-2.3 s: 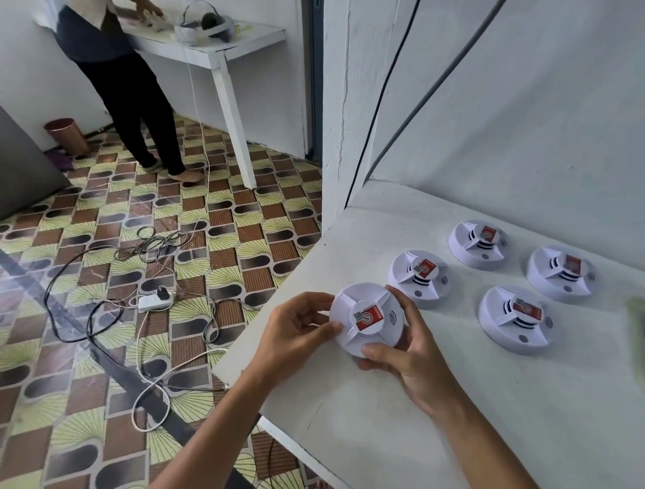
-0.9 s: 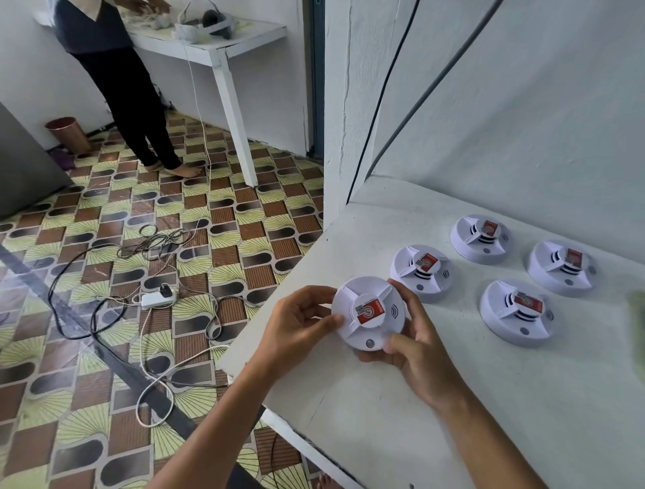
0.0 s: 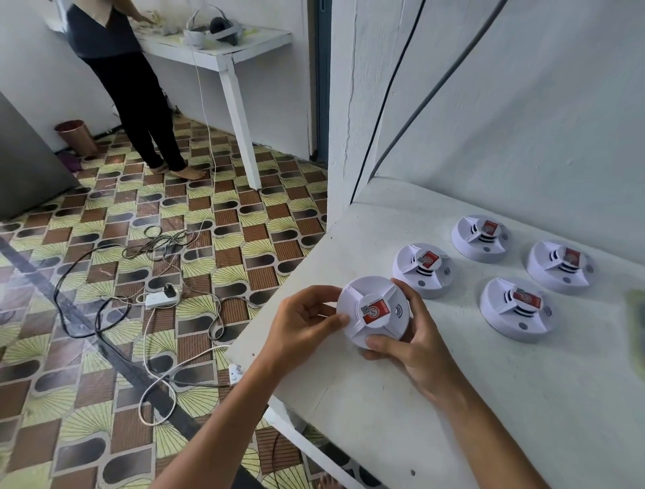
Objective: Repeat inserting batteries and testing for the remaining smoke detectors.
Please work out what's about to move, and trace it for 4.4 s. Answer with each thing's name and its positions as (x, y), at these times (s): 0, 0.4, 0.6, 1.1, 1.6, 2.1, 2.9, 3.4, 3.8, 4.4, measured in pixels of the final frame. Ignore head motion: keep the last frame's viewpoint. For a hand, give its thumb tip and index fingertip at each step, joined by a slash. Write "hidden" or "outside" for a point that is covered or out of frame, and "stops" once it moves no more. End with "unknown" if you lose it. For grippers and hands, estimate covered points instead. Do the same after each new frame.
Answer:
right hand: (366, 342)/(381, 283) (370, 341)/(382, 284) (374, 344)/(382, 284) (369, 344)/(380, 285) (367, 341)/(383, 283) (369, 341)/(383, 282) (377, 344)/(385, 283) (370, 343)/(383, 285) (372, 345)/(382, 286) (442, 292)/(386, 276)

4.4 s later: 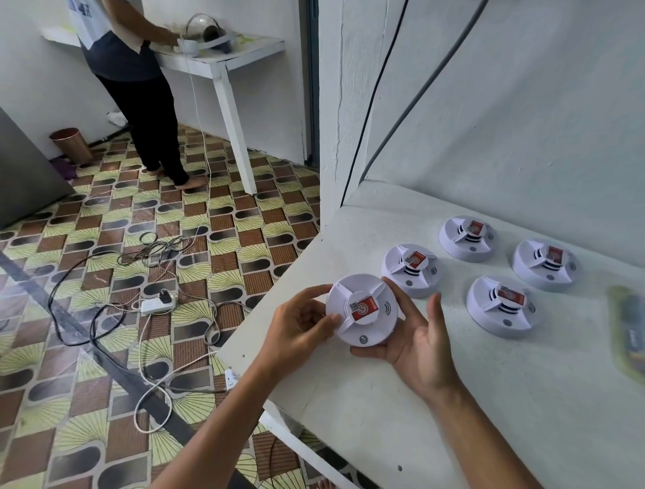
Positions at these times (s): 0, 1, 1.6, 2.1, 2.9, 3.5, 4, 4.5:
white smoke detector: (362, 310) (363, 309) (364, 310) (365, 310) (368, 309) (369, 299) (378, 302) (385, 306)
right hand: (424, 290)/(373, 277) (422, 291)/(375, 276) (418, 291)/(373, 278) (419, 292)/(373, 279) (413, 292)/(371, 281) (407, 291)/(368, 280) (402, 291)/(373, 279) (398, 296)/(380, 278)

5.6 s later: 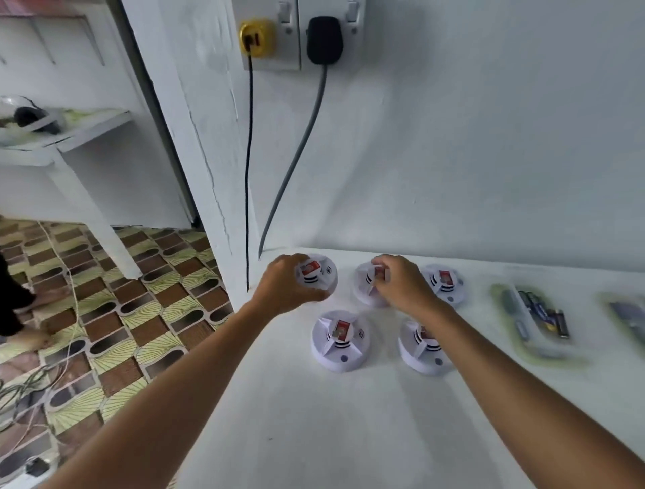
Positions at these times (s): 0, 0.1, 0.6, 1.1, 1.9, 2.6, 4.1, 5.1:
white smoke detector: (373, 283) (373, 284) (373, 281) (387, 279) (415, 263) (428, 271) (369, 283) (514, 247)
white mounting plate: hidden hidden hidden hidden (420, 261) (430, 270) (387, 271) (371, 286)
left hand: (330, 296)/(313, 268) (330, 297)/(315, 270) (324, 297)/(312, 263) (408, 289)/(401, 259) (423, 244)/(428, 230) (438, 245)/(444, 245) (361, 259)/(383, 266) (499, 233)/(525, 234)
right hand: (377, 281)/(371, 265) (373, 294)/(369, 275) (365, 296)/(368, 261) (437, 267)/(432, 253) (412, 296)/(422, 254) (419, 300)/(435, 261) (384, 265)/(384, 239) (522, 255)/(519, 253)

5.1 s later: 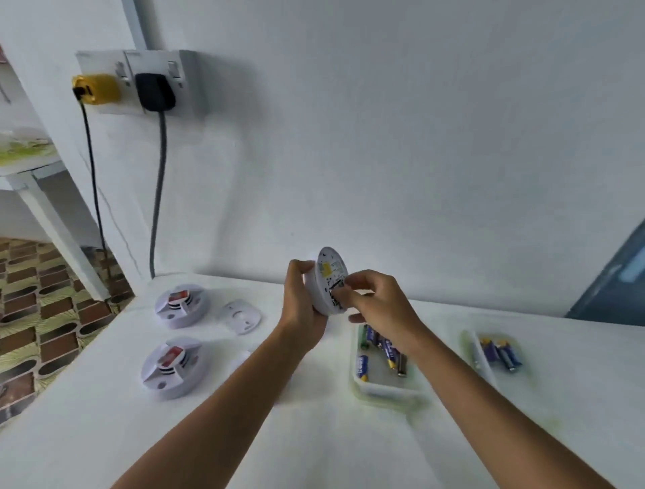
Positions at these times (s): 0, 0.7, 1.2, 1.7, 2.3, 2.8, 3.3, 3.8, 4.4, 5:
white smoke detector: (326, 281) (496, 293) (497, 299) (462, 306) (480, 314) (459, 316) (450, 322) (368, 295) (338, 301) (341, 298)
black AA battery: hidden (522, 305) (511, 315) (498, 380) (503, 382) stops
black AA battery: hidden (510, 297) hidden hidden (503, 328) (522, 346) (513, 380) stops
blue and yellow AA battery: (363, 368) (363, 368) (363, 368) (363, 368) (363, 368) (363, 368) (363, 368) (363, 368) (367, 345) (359, 307)
left hand: (311, 267)/(340, 269) (476, 270)/(507, 274) (503, 280)/(503, 271) (450, 281)/(463, 284) (470, 289)/(488, 300) (449, 289)/(461, 297) (438, 295)/(454, 303) (353, 273)/(374, 274) (319, 278)/(337, 278) (323, 277)/(350, 278)
right hand: (333, 290)/(339, 288) (496, 317)/(503, 304) (504, 315)/(518, 310) (493, 363)/(490, 359) (495, 331)/(486, 316) (512, 326)/(515, 322) (515, 373)/(514, 368) (404, 343)/(391, 350) (368, 344)/(370, 334) (366, 296)/(368, 287)

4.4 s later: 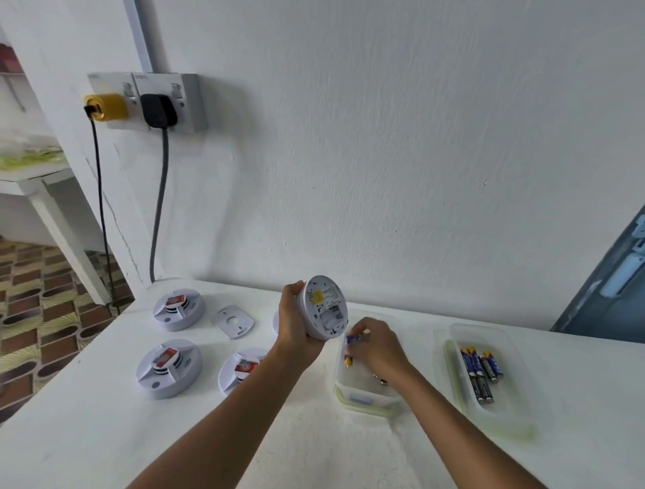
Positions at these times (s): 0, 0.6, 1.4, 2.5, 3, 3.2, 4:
white smoke detector: (322, 308) (324, 304) (317, 299) (309, 312) (309, 309) (311, 307) (321, 294)
blue and yellow AA battery: (350, 351) (341, 314) (328, 313) (319, 327) (320, 323) (321, 322) (323, 314)
blue and yellow AA battery: hidden hidden hidden (333, 314) (316, 315) (319, 312) (318, 303)
left hand: (305, 285)/(323, 286) (308, 284)/(334, 286) (298, 279)/(319, 278) (294, 290)/(319, 292) (297, 286)/(320, 294) (295, 284)/(322, 287) (301, 266)/(338, 271)
right hand: (350, 349)/(352, 340) (346, 303)/(349, 294) (359, 313)/(351, 294) (329, 318)/(336, 308) (314, 322)/(313, 311) (315, 315)/(320, 295) (325, 297)/(325, 267)

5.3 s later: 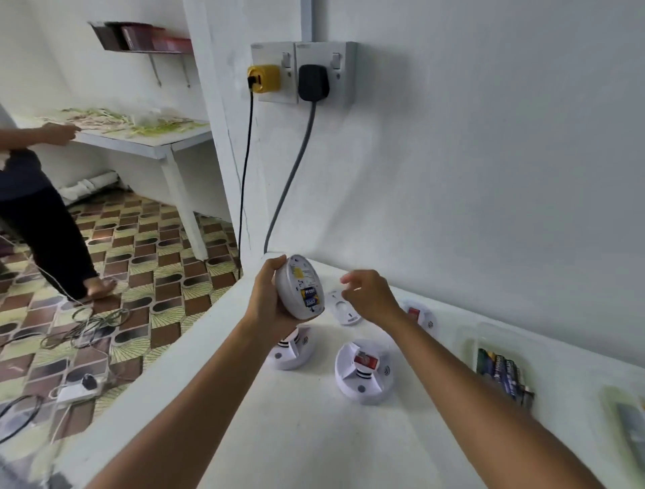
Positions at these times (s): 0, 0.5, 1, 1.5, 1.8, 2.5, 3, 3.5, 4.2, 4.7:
white smoke detector: (300, 287) (286, 293) (298, 299) (300, 306) (303, 305) (300, 302) (301, 304) (307, 291) (306, 295) (307, 299)
white mounting plate: (343, 308) (326, 300) (306, 296) (306, 304) (309, 306) (305, 302) (306, 304) (310, 289) (306, 294) (308, 299)
blue and yellow AA battery: (311, 301) (294, 307) hidden hidden hidden hidden hidden hidden hidden hidden
blue and yellow AA battery: (308, 293) (293, 300) hidden hidden hidden hidden hidden hidden hidden hidden
left hand: (286, 258)/(312, 266) (276, 267)/(299, 273) (290, 272)/(311, 279) (292, 277)/(315, 289) (299, 276)/(320, 285) (295, 270)/(319, 283) (288, 272)/(310, 288) (295, 274)/(308, 273) (292, 264)/(309, 266) (292, 262)/(308, 271)
right hand: (346, 293)/(340, 284) (321, 307)/(331, 294) (299, 299)/(303, 273) (298, 306)/(301, 284) (299, 309)/(309, 281) (296, 296)/(306, 289) (301, 294)/(309, 296) (327, 275)/(324, 278) (312, 316)/(312, 295) (328, 298)/(313, 299)

